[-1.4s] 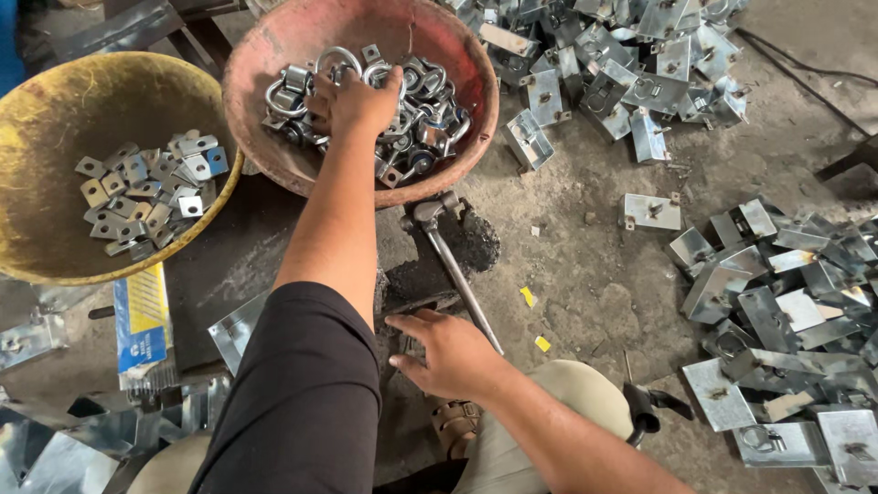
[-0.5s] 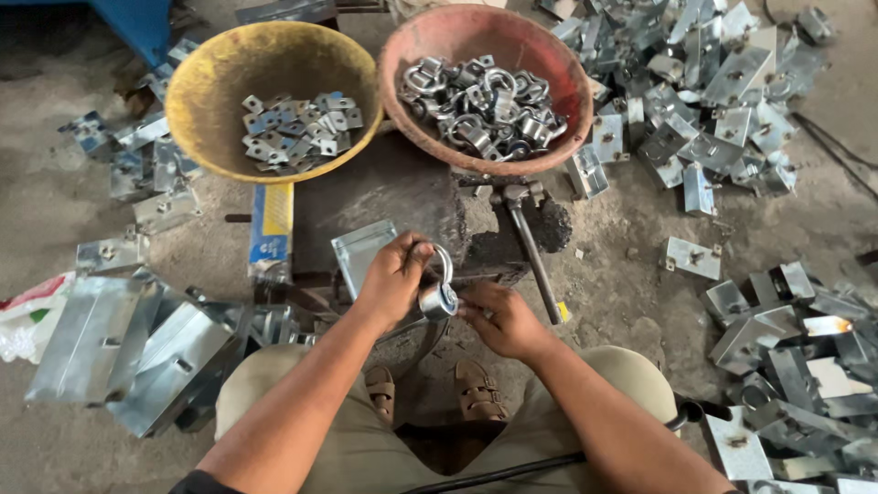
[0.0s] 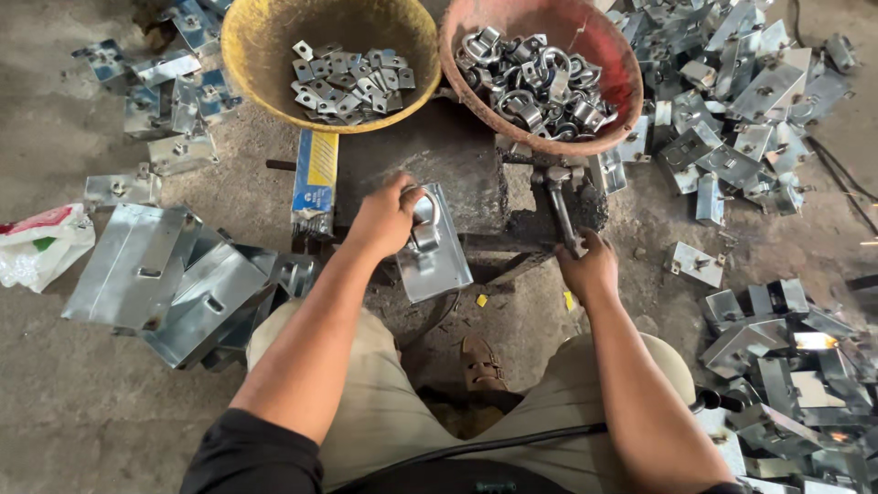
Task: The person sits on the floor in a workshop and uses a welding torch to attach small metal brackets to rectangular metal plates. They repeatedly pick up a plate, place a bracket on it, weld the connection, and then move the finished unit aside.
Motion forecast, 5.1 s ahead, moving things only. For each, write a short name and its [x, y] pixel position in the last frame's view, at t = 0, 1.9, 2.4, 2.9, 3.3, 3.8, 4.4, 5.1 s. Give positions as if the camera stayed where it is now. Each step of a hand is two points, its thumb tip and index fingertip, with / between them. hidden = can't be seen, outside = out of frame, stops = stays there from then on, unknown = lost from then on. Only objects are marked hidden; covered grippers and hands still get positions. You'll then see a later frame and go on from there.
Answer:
rectangular galvanized metal plate with folded edges: [432, 247] [419, 249] [433, 261] [433, 199] [447, 192] [456, 189] stops
metal-handled hammer: [564, 214] [829, 412] [545, 220] [565, 229] [568, 243] stops
black welding electrode holder with cable: [711, 399] [711, 399] [711, 399] [711, 399] [710, 407] [710, 415] [669, 228] [514, 232]
left hand: [419, 190]/[411, 184] [398, 201]/[394, 188] [416, 218]/[410, 204] [440, 254]/[438, 232] [438, 188]/[437, 169] [447, 180]/[446, 172] [435, 178]/[436, 174] [428, 181]/[430, 176]
right hand: [559, 248]/[581, 227] outside/[819, 365] [567, 283]/[571, 267] [571, 268]/[582, 243] [648, 294]/[661, 273] [704, 400]/[682, 397] [706, 226]/[650, 225] [481, 261]/[511, 221]

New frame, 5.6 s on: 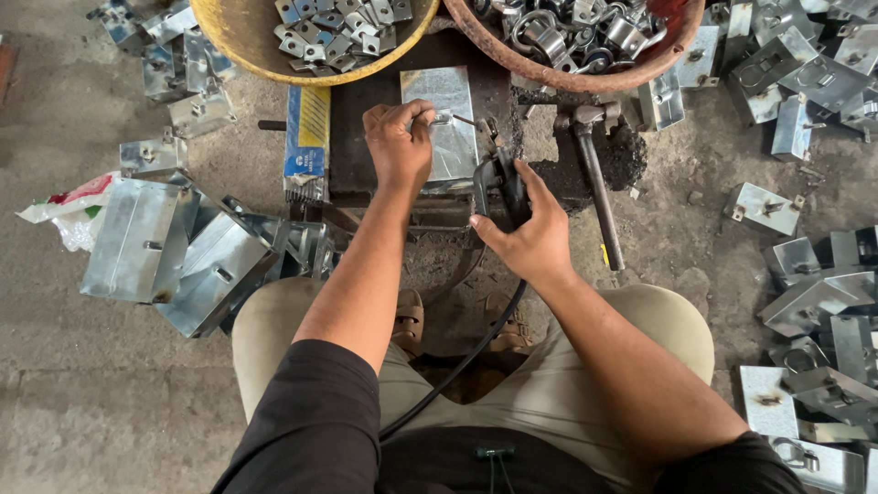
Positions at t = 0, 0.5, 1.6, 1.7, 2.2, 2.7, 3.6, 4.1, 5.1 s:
rectangular galvanized metal plate with folded edges: [442, 123] [442, 123] [442, 123] [442, 123] [442, 123] [442, 123] [448, 126] [448, 106] [451, 139]
chrome ring with bracket: hidden hidden hidden hidden hidden hidden [447, 158] [438, 133] hidden
black welding electrode holder with cable: [506, 185] [505, 182] [492, 182] [490, 183] [557, 145] [569, 144] [603, 158] [601, 159] [520, 178]
left hand: [429, 116]/[431, 108] [427, 118]/[431, 113] [417, 120]/[421, 112] [418, 119]/[421, 113] [422, 114]/[423, 111] [459, 167]/[386, 139] [403, 190]/[479, 180] [394, 162]/[448, 154] [398, 193]/[388, 113]
right hand: [475, 220]/[520, 162] [475, 219]/[518, 157] [469, 225]/[510, 156] [465, 224]/[508, 155] [552, 159]/[563, 133] [560, 163]/[573, 136] [597, 172]/[601, 145] [604, 166]/[603, 145] [503, 216]/[531, 165]

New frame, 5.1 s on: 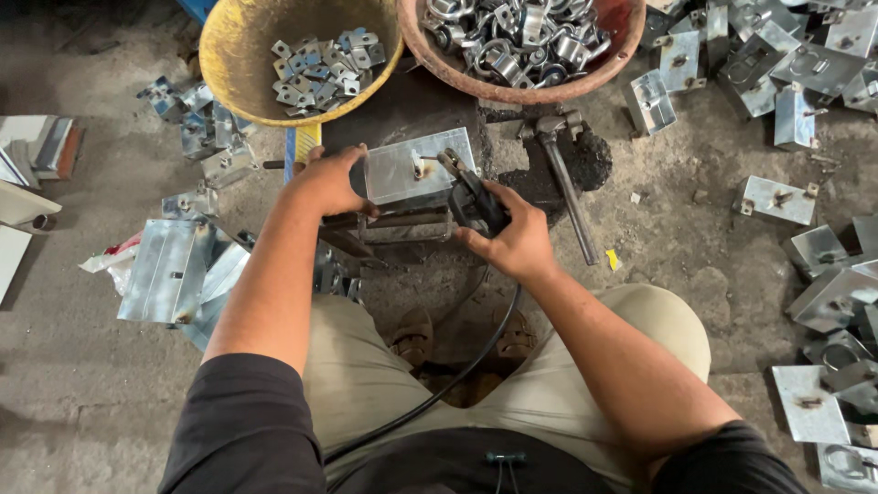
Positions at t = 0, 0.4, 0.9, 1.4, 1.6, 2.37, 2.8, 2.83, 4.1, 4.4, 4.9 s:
black welding electrode holder with cable: [475, 196] [472, 193] [469, 191] [470, 191] [472, 190] [472, 191] [536, 171] [539, 170] [417, 221] stops
left hand: [374, 220]/[363, 148] [375, 215]/[362, 142] [375, 210]/[366, 138] [374, 212]/[363, 140] [375, 210]/[361, 136] [376, 211]/[363, 139] [424, 230]/[396, 192] [436, 247]/[413, 210] [520, 267]/[538, 264] [525, 273]/[539, 267] [526, 275]/[540, 267]
right hand: [459, 233]/[485, 183] [458, 230]/[485, 180] [457, 229]/[473, 178] [458, 227]/[478, 177] [458, 226]/[477, 174] [461, 223]/[478, 182] [546, 183]/[538, 158] [546, 186]/[541, 159] [419, 251]/[430, 209] stops

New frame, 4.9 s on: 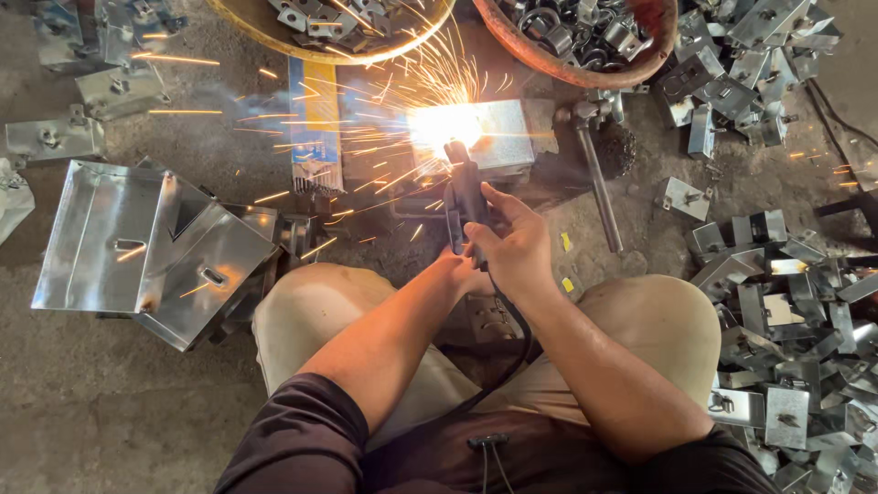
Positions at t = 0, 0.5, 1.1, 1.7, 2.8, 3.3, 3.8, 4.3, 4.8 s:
black welding electrode holder with cable: [466, 196] [469, 196] [465, 197] [451, 213] [611, 198] [613, 200] [605, 199] [602, 196] [575, 205]
small flat metal tab with hole: hidden hidden hidden hidden hidden hidden hidden outside [410, 164]
left hand: [507, 263]/[513, 256] [511, 266]/[515, 255] [512, 269]/[514, 255] [517, 265]/[516, 244] [381, 26]/[347, 20] outside [365, 9]/[369, 8] outside [410, 182]/[414, 186]
right hand: [470, 228]/[481, 187] [473, 228]/[484, 185] [470, 228]/[481, 187] [464, 249]/[469, 198] [653, 194]/[600, 198] [651, 198]/[601, 191] [636, 203]/[595, 198] [634, 198]/[593, 195] [595, 205]/[570, 186]

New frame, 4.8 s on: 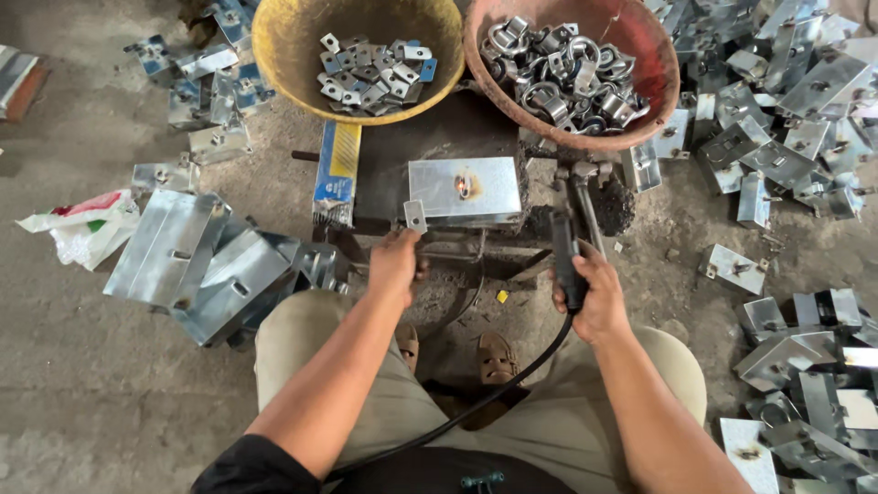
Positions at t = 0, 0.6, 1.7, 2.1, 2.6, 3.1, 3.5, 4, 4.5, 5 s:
black welding electrode holder with cable: [567, 258] [488, 260] [475, 260] [473, 261] [470, 260] [471, 259] [469, 262] [517, 249] [505, 247] [422, 273]
left hand: [414, 231]/[419, 234] [419, 228]/[415, 239] [424, 229]/[421, 242] [422, 225]/[419, 235] [422, 224]/[423, 241] [424, 228]/[423, 236] [425, 229]/[424, 241] [423, 227]/[423, 237] [407, 213]/[409, 232] [335, 210]/[322, 213]
right hand: [581, 259]/[565, 240] [469, 299]/[501, 249] [459, 296]/[490, 245] [458, 296]/[489, 245] [456, 300]/[487, 245] [459, 300]/[489, 243] [463, 300]/[492, 245] [539, 246]/[514, 240] [520, 260]/[494, 237] [420, 305]/[422, 253]

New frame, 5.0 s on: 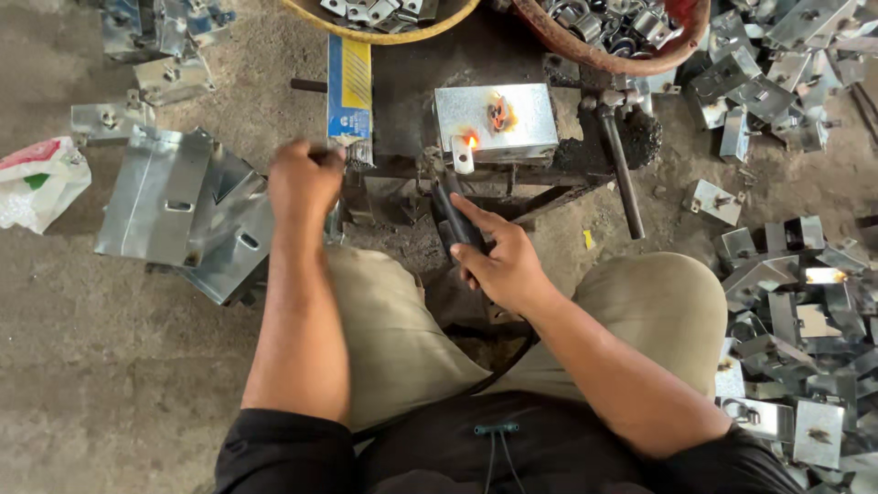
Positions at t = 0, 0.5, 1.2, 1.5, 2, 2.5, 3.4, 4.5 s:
black welding electrode holder with cable: [454, 217] [452, 213] [455, 214] [456, 215] [457, 213] [588, 210] [573, 264] [591, 256]
long welding electrode rod: hidden hidden hidden hidden hidden hidden [346, 183] [509, 235]
left hand: [345, 150]/[328, 155] [353, 175]/[341, 178] [334, 166]/[322, 164] [329, 165]/[323, 168] [337, 165]/[328, 166] [337, 164]/[319, 161] [355, 243]/[344, 241] [484, 294]/[486, 275]
right hand: [454, 250]/[453, 196] [453, 240]/[454, 191] [448, 237]/[451, 190] [448, 239]/[452, 192] [455, 249]/[447, 201] [615, 224]/[579, 199] [571, 279]/[590, 241] [575, 275]/[587, 253]

